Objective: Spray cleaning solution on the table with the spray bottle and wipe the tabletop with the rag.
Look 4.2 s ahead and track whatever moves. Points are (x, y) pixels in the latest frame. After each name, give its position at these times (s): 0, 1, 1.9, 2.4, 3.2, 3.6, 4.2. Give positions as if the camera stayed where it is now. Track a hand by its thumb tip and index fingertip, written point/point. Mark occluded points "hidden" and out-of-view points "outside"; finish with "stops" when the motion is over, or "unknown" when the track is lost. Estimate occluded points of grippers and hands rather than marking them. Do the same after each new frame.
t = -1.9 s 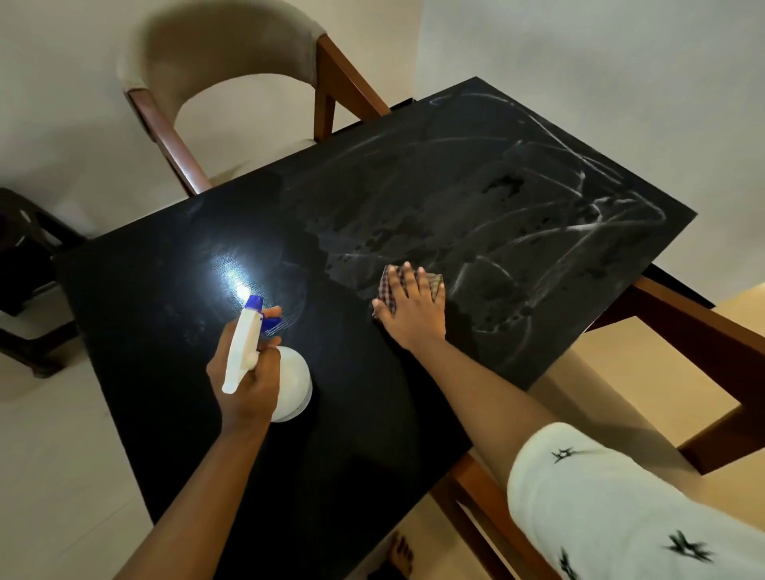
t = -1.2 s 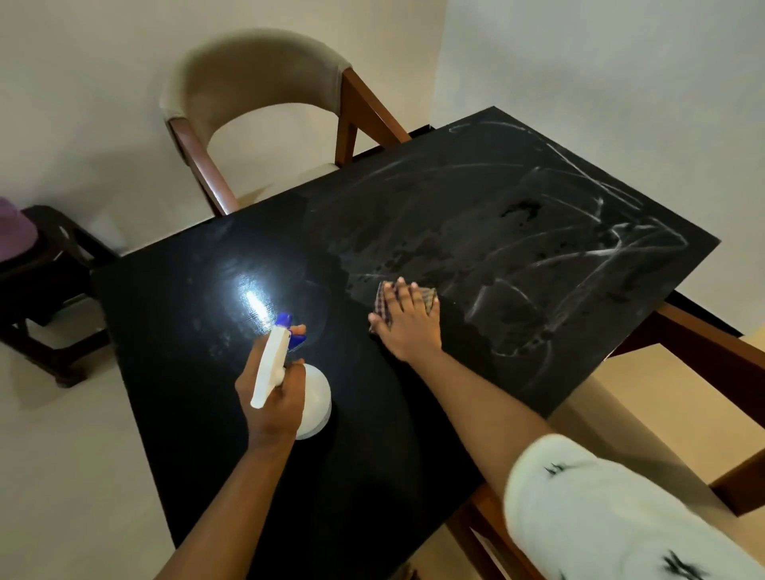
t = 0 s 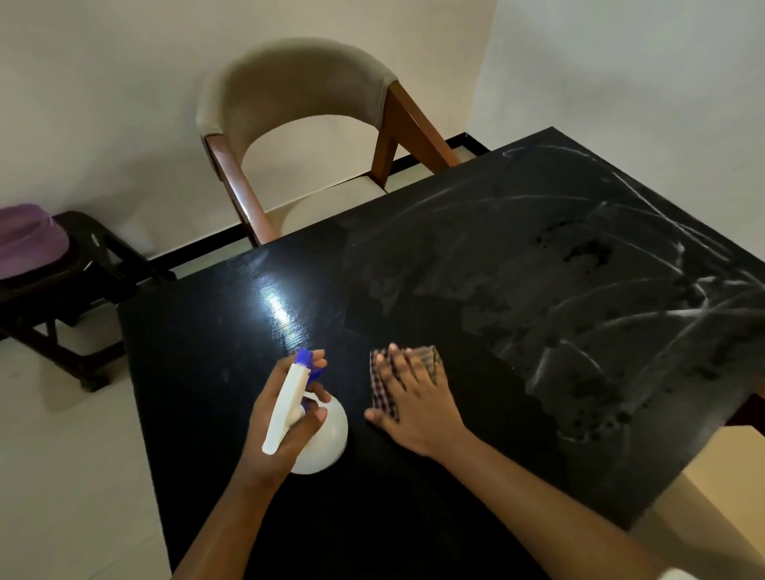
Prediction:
white spray bottle with blue nozzle: (316, 425) (321, 374) (328, 359) (320, 361) (308, 294) (314, 288) (315, 291)
checkered rag: (402, 378) (395, 340) (357, 264) (400, 281) (359, 208) (350, 249) (367, 222)
left hand: (329, 400)/(320, 353) (318, 325)/(319, 287) (325, 316)/(328, 276) (316, 303)/(327, 278) (292, 242)/(298, 221) (302, 241)/(307, 214) (301, 245)/(305, 230)
right hand: (367, 402)/(383, 347) (376, 373)/(366, 333) (331, 282)/(333, 252) (373, 296)/(382, 265) (327, 219)/(339, 199) (325, 268)/(328, 241) (343, 240)/(347, 213)

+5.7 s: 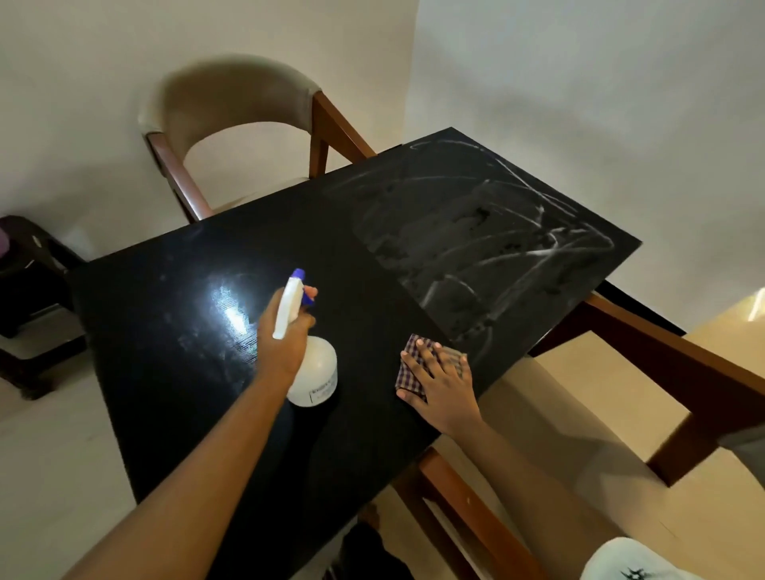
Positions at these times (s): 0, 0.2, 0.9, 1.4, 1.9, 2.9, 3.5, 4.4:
white spray bottle with blue nozzle: (312, 356) (339, 392) (361, 416) (367, 434) (374, 451) (479, 514) outside outside
checkered rag: (428, 368) (446, 385) (514, 436) (448, 485) (469, 395) (550, 507) outside outside
left hand: (310, 317)/(316, 292) (335, 350)/(344, 325) (355, 377)/(365, 346) (362, 392)/(377, 357) (369, 399)/(384, 367) (500, 460)/(514, 416) outside outside
right hand: (399, 387)/(406, 349) (420, 406)/(422, 369) (506, 429)/(499, 411) (446, 468)/(429, 457) (469, 414)/(469, 385) (570, 508)/(553, 480) outside outside

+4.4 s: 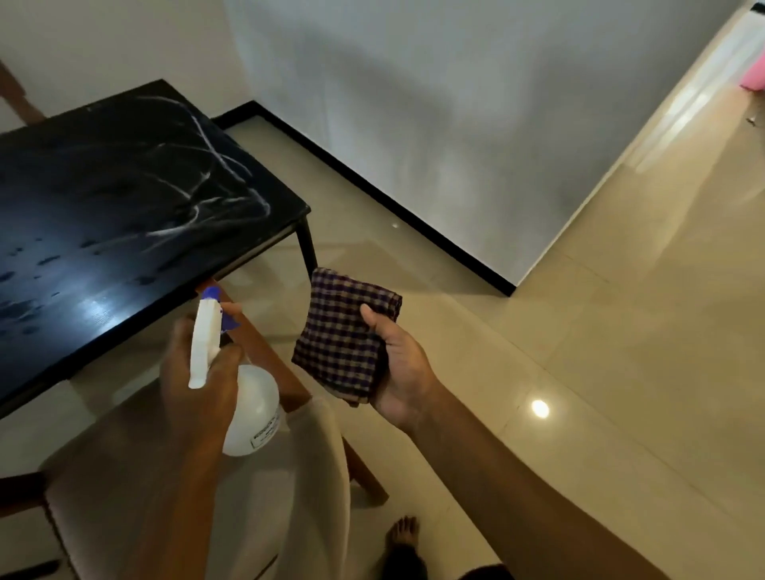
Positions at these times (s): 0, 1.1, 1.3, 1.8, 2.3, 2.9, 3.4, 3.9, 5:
white spray bottle with blue nozzle: (245, 392) (139, 390) (121, 400) (90, 405) (57, 406) (22, 386) (36, 384) outside outside
checkered rag: (344, 335) (134, 217) (87, 209) (28, 345) outside outside outside (72, 311) outside
left hand: (237, 346)/(210, 315) (84, 353)/(64, 341) (59, 371)/(50, 362) (30, 400)/(8, 400) outside outside outside outside outside
right hand: (360, 315)/(345, 312) (124, 200)/(117, 205) (75, 198)/(63, 191) (54, 384)/outside outside outside outside (100, 330)/(57, 338) outside

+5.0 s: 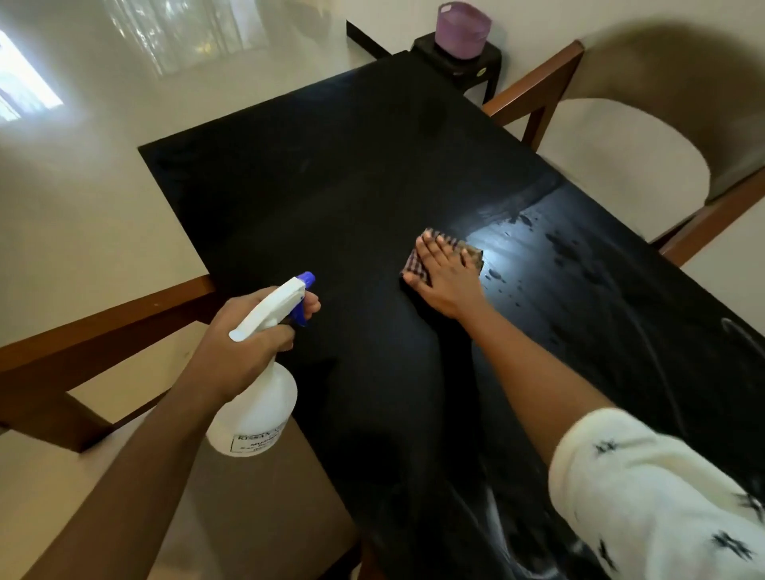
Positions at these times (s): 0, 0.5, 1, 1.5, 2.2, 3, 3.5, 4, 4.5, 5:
white spray bottle with blue nozzle: (261, 392) (286, 336) (317, 351) (404, 322) (434, 284) (454, 229) (461, 223) (461, 223) (470, 215) (490, 211)
checkered rag: (441, 258) (463, 281) (472, 298) (622, 328) (574, 306) (506, 278) (504, 194) (526, 267) (544, 224) (569, 216)
left hand: (292, 334)/(316, 296) (308, 285)/(328, 249) (344, 299)/(368, 267) (457, 283)/(480, 268) (474, 223)/(489, 210) (455, 195)/(480, 155) (459, 187)/(478, 144) (461, 187)/(478, 146) (469, 177)/(483, 136) (493, 170)/(508, 134)
right hand: (408, 273)/(421, 239) (434, 298)/(439, 262) (439, 312)/(443, 285) (679, 311)/(639, 300) (561, 306)/(563, 286) (487, 296)/(480, 264) (484, 195)/(488, 176) (504, 277)/(502, 249) (515, 226)/(525, 206) (540, 215)/(552, 197)

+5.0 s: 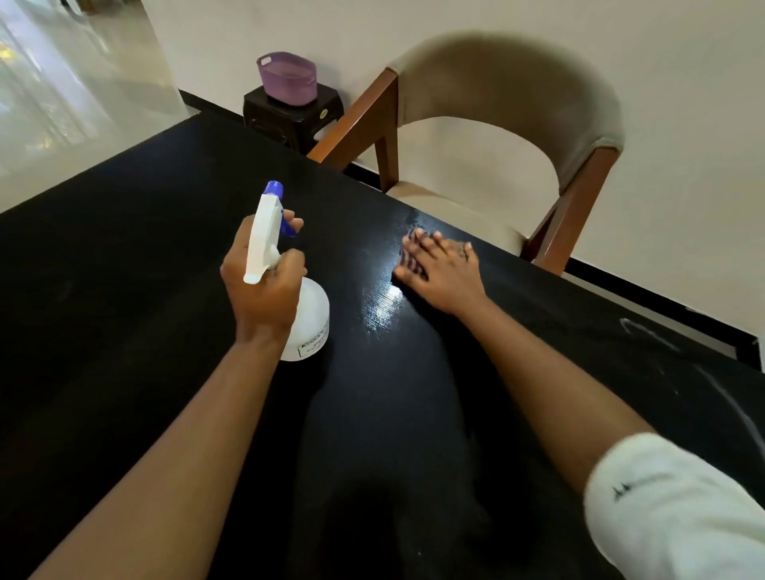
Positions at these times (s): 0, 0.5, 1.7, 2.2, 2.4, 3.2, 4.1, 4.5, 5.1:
white spray bottle with blue nozzle: (304, 305) (308, 300) (271, 366) outside outside outside hidden hidden outside
checkered rag: (432, 256) (449, 292) (415, 366) outside outside outside outside outside (427, 546)
left hand: (294, 246)/(280, 202) (297, 242)/(284, 196) (262, 300)/(269, 254) unknown
right hand: (399, 265)/(408, 238) (415, 306)/(422, 273) (383, 385)/(386, 344) outside/(256, 564) outside outside outside outside outside/(388, 506)

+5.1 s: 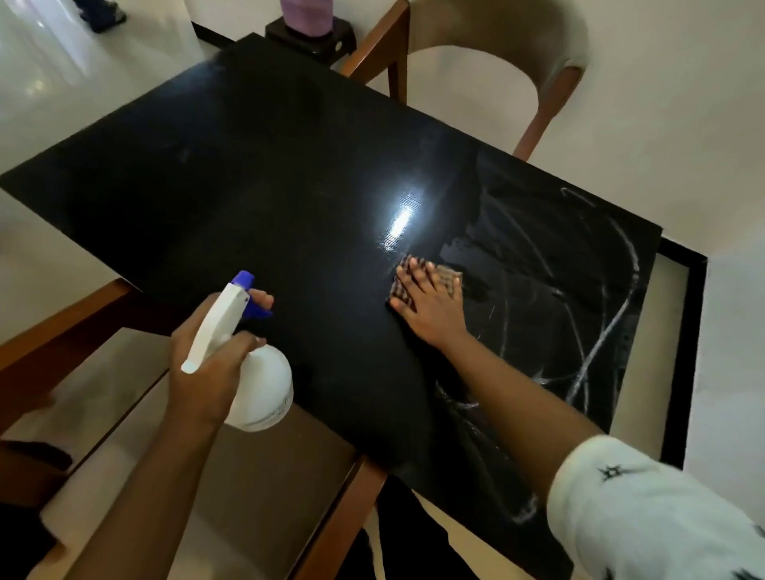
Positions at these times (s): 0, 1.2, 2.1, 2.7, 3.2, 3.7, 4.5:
white spray bottle with blue nozzle: (253, 373) (345, 290) (412, 218) (428, 198) (438, 187) (446, 168) (447, 168)
checkered rag: (423, 283) (418, 319) (475, 224) (470, 228) (484, 208) (499, 166) (480, 146)
left hand: (258, 334)/(250, 296) (346, 259)/(358, 218) (416, 196)/(429, 154) (436, 172)/(448, 141) (440, 157)/(449, 126) (446, 137)/(453, 100) (446, 139)/(455, 102)
right hand: (392, 300)/(401, 269) (398, 336)/(396, 300) (459, 228)/(465, 207) (457, 235)/(455, 213) (468, 217)/(467, 196) (481, 170)/(488, 152) (467, 146)/(475, 132)

